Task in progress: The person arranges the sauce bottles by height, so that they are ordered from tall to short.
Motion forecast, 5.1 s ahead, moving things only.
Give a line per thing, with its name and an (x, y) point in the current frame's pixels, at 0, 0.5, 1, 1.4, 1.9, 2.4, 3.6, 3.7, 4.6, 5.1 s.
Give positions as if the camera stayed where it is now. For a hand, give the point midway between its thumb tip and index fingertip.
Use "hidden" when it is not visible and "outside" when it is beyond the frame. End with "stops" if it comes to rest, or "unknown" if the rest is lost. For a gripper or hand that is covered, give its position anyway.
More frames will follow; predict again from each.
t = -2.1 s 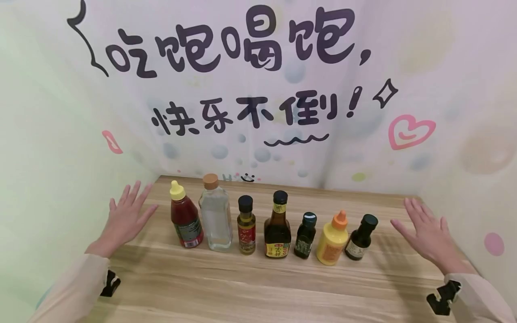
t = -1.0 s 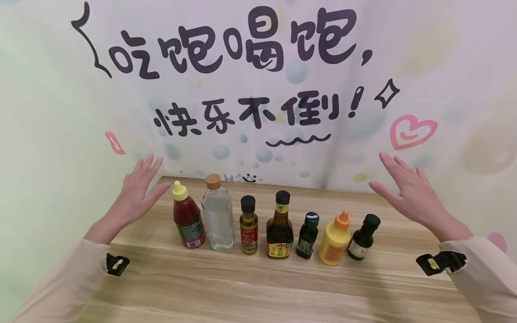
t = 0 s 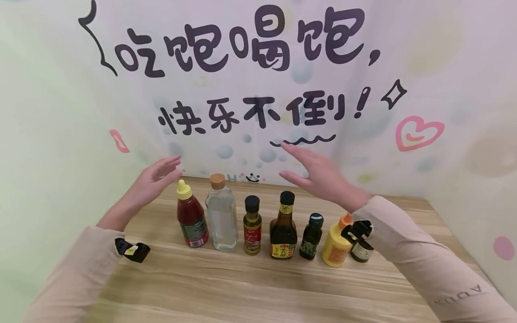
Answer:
tall clear bottle with brown cap: (221, 215) (221, 215) (221, 215) (221, 215) (222, 216) (222, 216) (223, 215) (224, 213) (222, 186) (215, 184)
left hand: (181, 163) (185, 172) (189, 183) (190, 191) (192, 195) stops
right hand: (280, 158) (244, 165) (218, 176) (212, 179) (210, 182) (211, 183) (211, 184) (211, 181) (209, 153) (205, 153)

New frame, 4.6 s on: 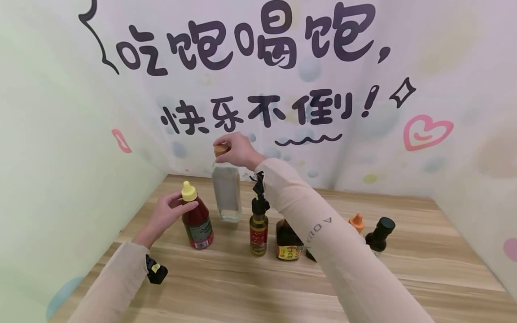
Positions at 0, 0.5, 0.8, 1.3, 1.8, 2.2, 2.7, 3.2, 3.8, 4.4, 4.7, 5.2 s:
dark soy sauce bottle with yellow label: (288, 238) (288, 238) (288, 238) (288, 238) (288, 238) (288, 238) (288, 238) (288, 238) (288, 238) (288, 238) (288, 238) (300, 231)
right hand: (214, 154) (210, 153) (210, 154) (210, 155) (210, 156) (213, 151) (222, 135) (244, 127) (283, 143) (292, 186) (289, 199) (288, 202)

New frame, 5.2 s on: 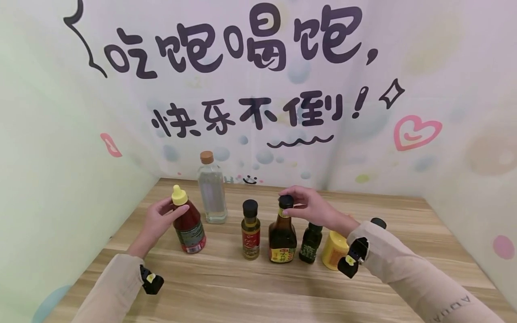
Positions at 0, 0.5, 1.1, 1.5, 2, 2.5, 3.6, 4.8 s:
red sauce squeeze bottle with yellow cap: (188, 223) (189, 223) (188, 223) (188, 224) (196, 229) (206, 222) (231, 205) (240, 199)
left hand: (184, 201) (185, 200) (186, 203) (188, 203) (198, 208) (207, 197) (236, 182) (244, 177)

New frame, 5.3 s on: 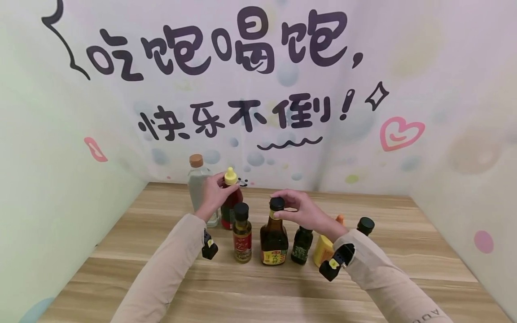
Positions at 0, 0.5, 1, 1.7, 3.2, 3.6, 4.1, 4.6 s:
left hand: (235, 177) (233, 176) (232, 177) (231, 176) (245, 203) (246, 211) stops

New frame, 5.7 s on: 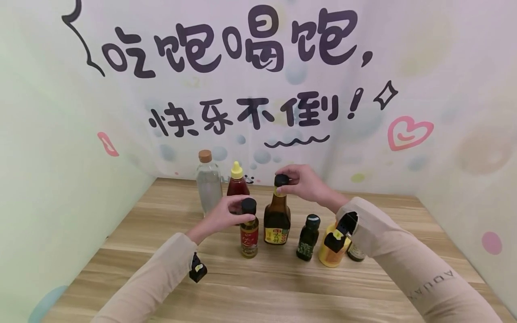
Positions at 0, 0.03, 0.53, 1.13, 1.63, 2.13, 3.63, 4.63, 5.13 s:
dark soy sauce bottle with yellow label: (277, 215) (276, 214) (269, 200) (265, 200) stops
right hand: (275, 183) (274, 182) (266, 169) (262, 171) (260, 171) (259, 171) (257, 171) (273, 159) (286, 158)

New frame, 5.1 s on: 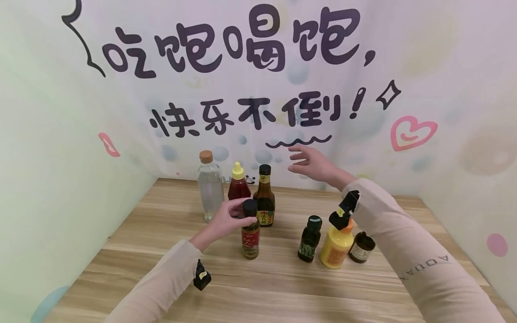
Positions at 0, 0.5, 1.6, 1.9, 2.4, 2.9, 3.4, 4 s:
right hand: (287, 159) (311, 161) (335, 191) (337, 199) (335, 218) (337, 222) stops

